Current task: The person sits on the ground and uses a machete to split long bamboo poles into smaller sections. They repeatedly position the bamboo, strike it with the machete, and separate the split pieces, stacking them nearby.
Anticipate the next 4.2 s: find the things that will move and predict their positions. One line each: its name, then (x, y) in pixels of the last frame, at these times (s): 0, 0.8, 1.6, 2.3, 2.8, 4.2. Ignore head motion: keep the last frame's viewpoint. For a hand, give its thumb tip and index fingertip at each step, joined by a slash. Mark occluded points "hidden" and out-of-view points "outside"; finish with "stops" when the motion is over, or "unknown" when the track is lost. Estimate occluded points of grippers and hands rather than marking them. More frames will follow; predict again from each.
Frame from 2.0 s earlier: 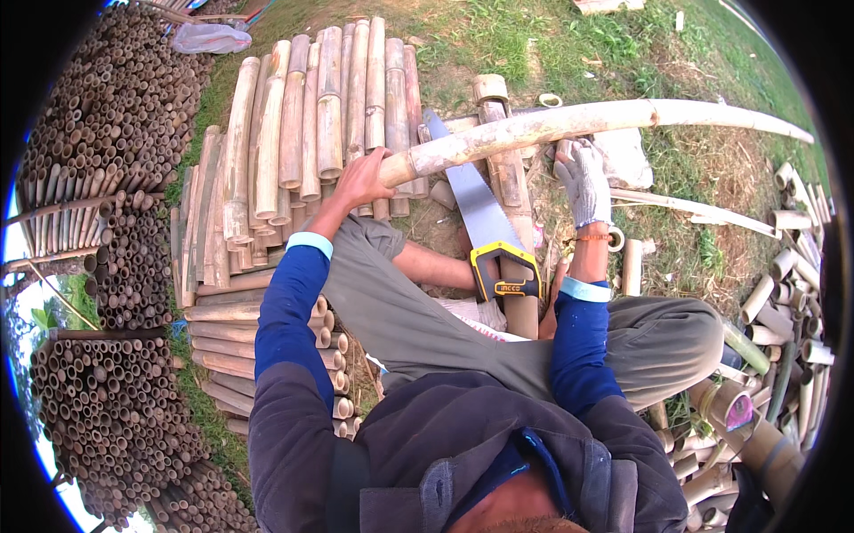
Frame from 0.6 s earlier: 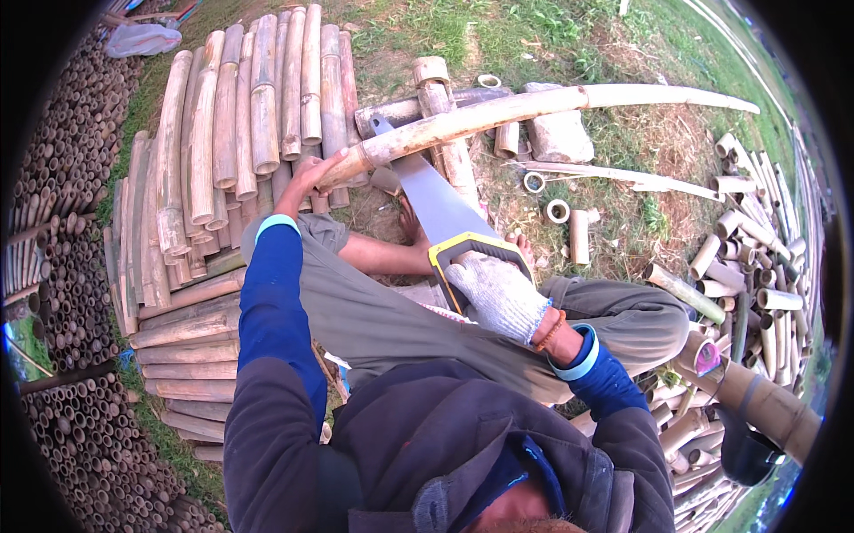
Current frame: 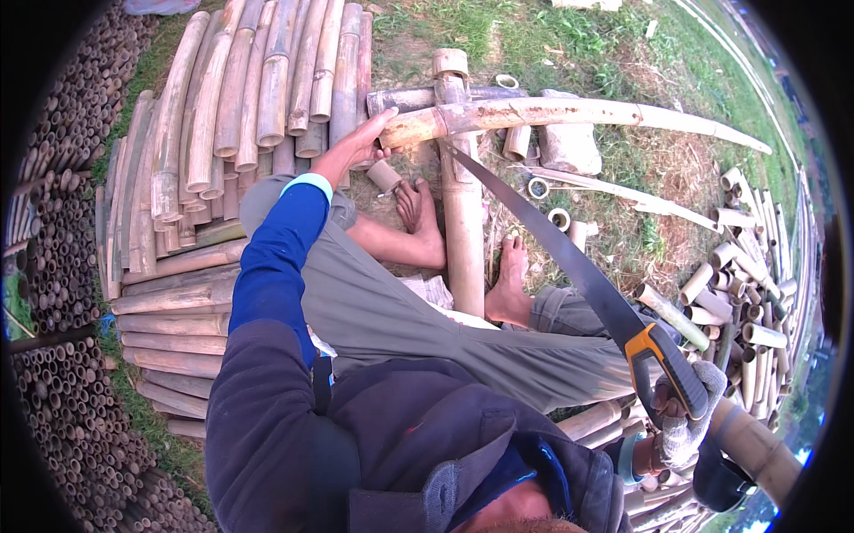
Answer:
long bamboo pole: (567, 111) (555, 110) (589, 119) (592, 111) (578, 114) (566, 113)
hand saw with yellow and black handle: (594, 286) (446, 170) (459, 194) (444, 178) (446, 179) (449, 170)
left hand: (394, 106)/(405, 129) (373, 111)/(386, 126) (428, 119)/(408, 122) (407, 155)/(394, 128) stops
right hand: (666, 401)/(694, 358) (446, 255)/(479, 217) (454, 260)/(480, 217) (448, 255)/(470, 209) (444, 257)/(469, 210) (448, 233)/(472, 194)

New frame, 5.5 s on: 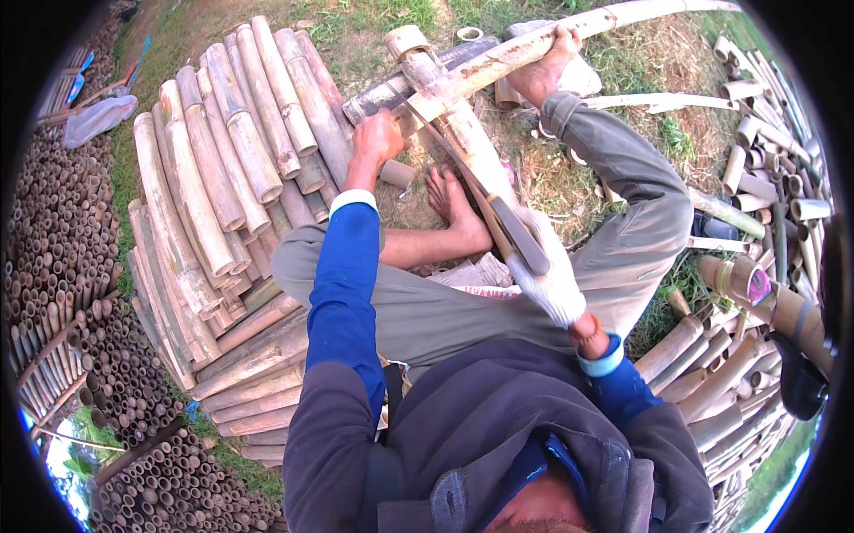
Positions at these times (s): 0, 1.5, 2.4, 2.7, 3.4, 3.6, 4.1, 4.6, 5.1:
hand saw with yellow and black handle: (474, 180) (459, 154) (463, 145) (489, 192) (488, 185) (403, 79) (439, 118) (476, 171) (490, 194)
right hand: (506, 251)/(513, 208) (500, 228)/(504, 185) (512, 222)/(513, 175) (521, 269)/(529, 223) (515, 258)/(521, 212) (439, 139)/(446, 106) (472, 183)/(479, 143) (508, 243)/(512, 194) (522, 268)/(526, 222)

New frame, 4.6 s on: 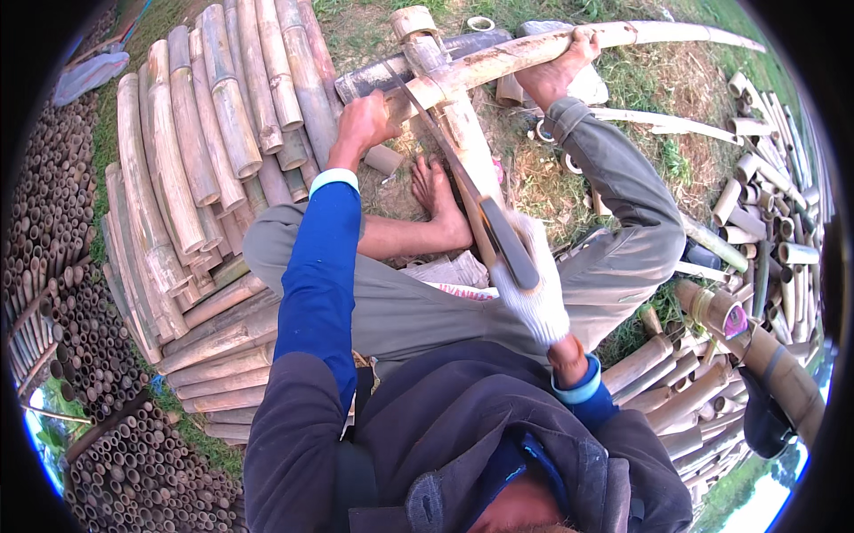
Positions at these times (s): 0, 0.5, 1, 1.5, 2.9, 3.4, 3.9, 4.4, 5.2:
hand saw with yellow and black handle: (464, 176) (476, 201) (475, 199) (444, 145) (471, 198) (483, 213) (486, 189) (465, 150) (479, 205)
right hand: (489, 254)/(500, 205) (500, 281)/(511, 235) (502, 280)/(512, 233) (471, 218)/(481, 175) (495, 274)/(505, 229) (516, 299)/(523, 252) (519, 264)/(515, 223) (497, 235)/(495, 196) (518, 280)/(519, 238)

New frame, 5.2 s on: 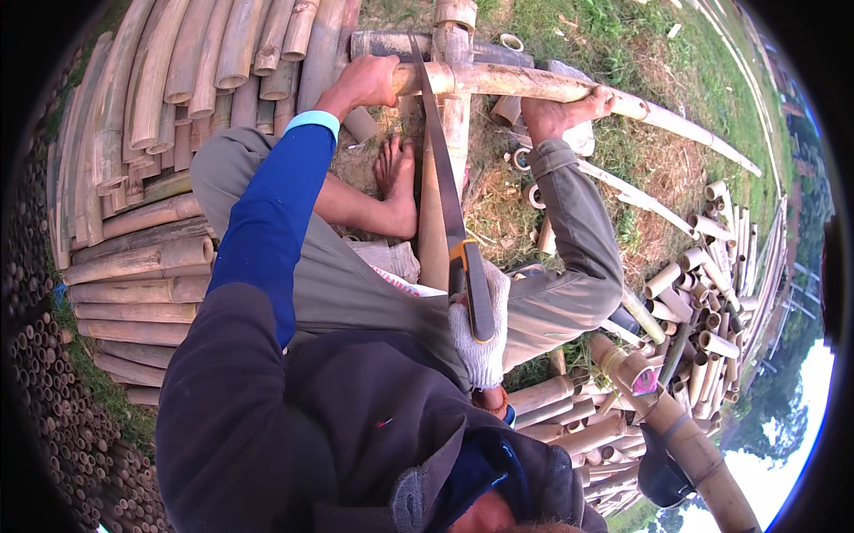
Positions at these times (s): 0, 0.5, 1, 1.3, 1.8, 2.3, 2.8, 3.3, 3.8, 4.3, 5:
long bamboo pole: (574, 91) (581, 96) (580, 92) (585, 98) (575, 95) (563, 90) (543, 83) (550, 85) (526, 84) (527, 85) (559, 91)
hand saw with yellow and black handle: (450, 203) (453, 209) (444, 163) (445, 92) (447, 168) (448, 212) (443, 206) (440, 132) (439, 81) (436, 62) (432, 87)
right hand: (460, 286)/(477, 248) (454, 294)/(474, 254) (440, 242)/(463, 203) (435, 171)/(459, 140) (444, 242)/(469, 205) (442, 288)/(468, 249) (437, 274)/(465, 233) (429, 201)/(454, 172) (424, 142)/(449, 120) (423, 121)/(447, 104) (419, 133)/(445, 110)

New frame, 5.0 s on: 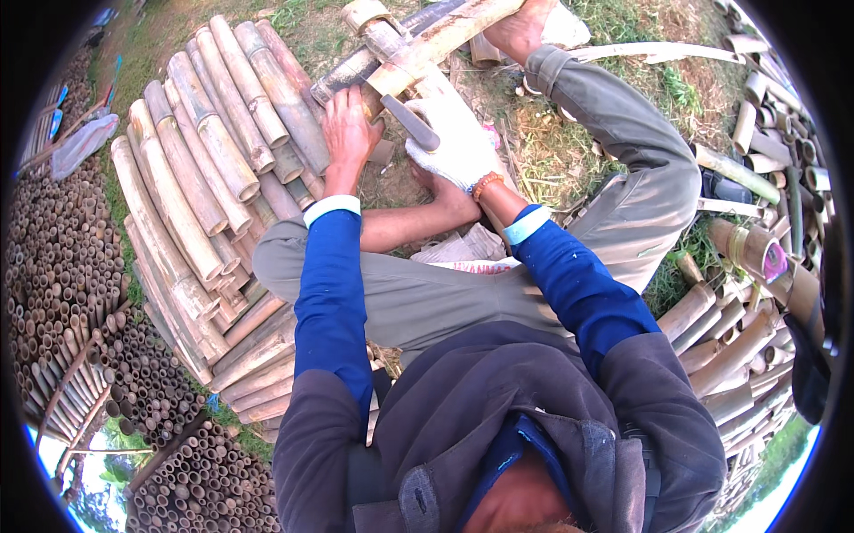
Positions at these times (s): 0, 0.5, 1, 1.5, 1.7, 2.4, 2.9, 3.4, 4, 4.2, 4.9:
long bamboo pole: (494, 7) outside outside outside outside outside outside (478, 13) (447, 44) (444, 35) (435, 42)
hand saw with yellow and black handle: (383, 96) (384, 98) (385, 96) (389, 100) (396, 100) (424, 142) (387, 98) (394, 97) (391, 92) (393, 106) (447, 168)
left hand: (377, 120)/(357, 86) (383, 122)/(361, 92) (383, 108)/(356, 94) (383, 112)/(354, 87) (374, 105)/(356, 85) (382, 111)/(362, 94) (388, 107)/(363, 89) (391, 107)/(367, 89) (393, 108)/(367, 86) (389, 107)/(365, 88) (381, 110)/(357, 93)
right hand: (406, 138)/(410, 104) (413, 146)/(414, 107) (412, 142)/(413, 105) (415, 147)/(417, 112) (418, 147)/(420, 113) (471, 215)/(472, 171) (417, 147)/(418, 117) (434, 162)/(438, 134) (430, 152)/(433, 119) (440, 167)/(444, 133) (481, 232)/(480, 190)

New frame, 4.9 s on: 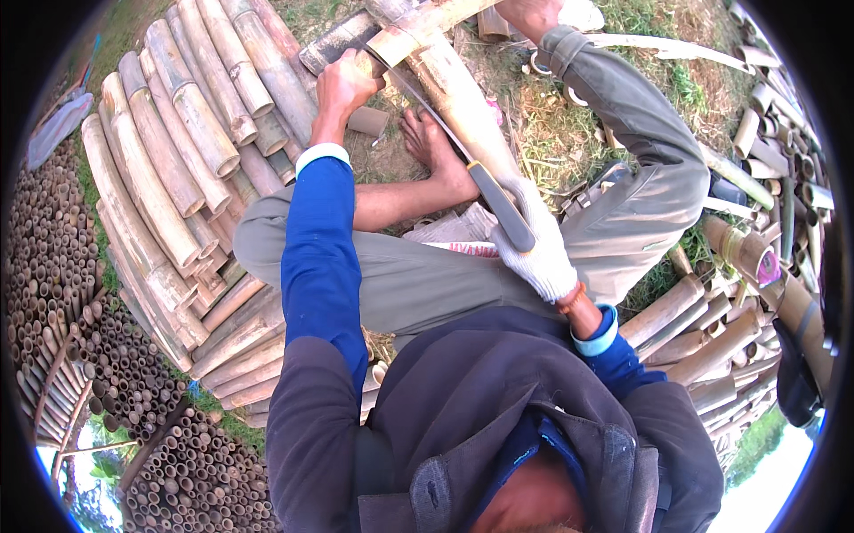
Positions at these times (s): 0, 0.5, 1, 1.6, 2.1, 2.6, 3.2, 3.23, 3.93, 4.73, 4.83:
long bamboo pole: (460, 7) outside outside outside outside outside outside outside outside outside outside
hand saw with yellow and black handle: (456, 144) (460, 138) (434, 111) (754, 109) (707, 131) (657, 156) stops
short bamboo end piece: hidden (361, 61) (334, 61) (377, 95) (380, 107) (371, 66) hidden hidden hidden hidden hidden
thin split bamboo strip: (643, 41) (643, 41) (643, 41) (643, 41) (643, 41) (643, 41) (643, 41) (643, 41) (656, 47) (688, 56) (692, 76)
left hand: (377, 76)/(352, 57) (379, 76)/(353, 53) (356, 76)/(324, 55) (388, 111)/(361, 93) (359, 80)/(334, 70) (364, 60)/(347, 54) (411, 68)/(368, 44) (413, 66)/(370, 42) (415, 60)/(370, 37) (415, 68)/(379, 37) (406, 76)/(371, 45)
right hand: (486, 214)/(489, 170) (484, 213)/(489, 169) (464, 180)/(472, 134) (764, 263)/(775, 246) (660, 249)/(669, 224) (474, 148)/(465, 123) (575, 105)/(581, 94) (579, 85)/(587, 79) (627, 39)/(630, 42) (656, 124)/(666, 114) (660, 129)/(669, 120)

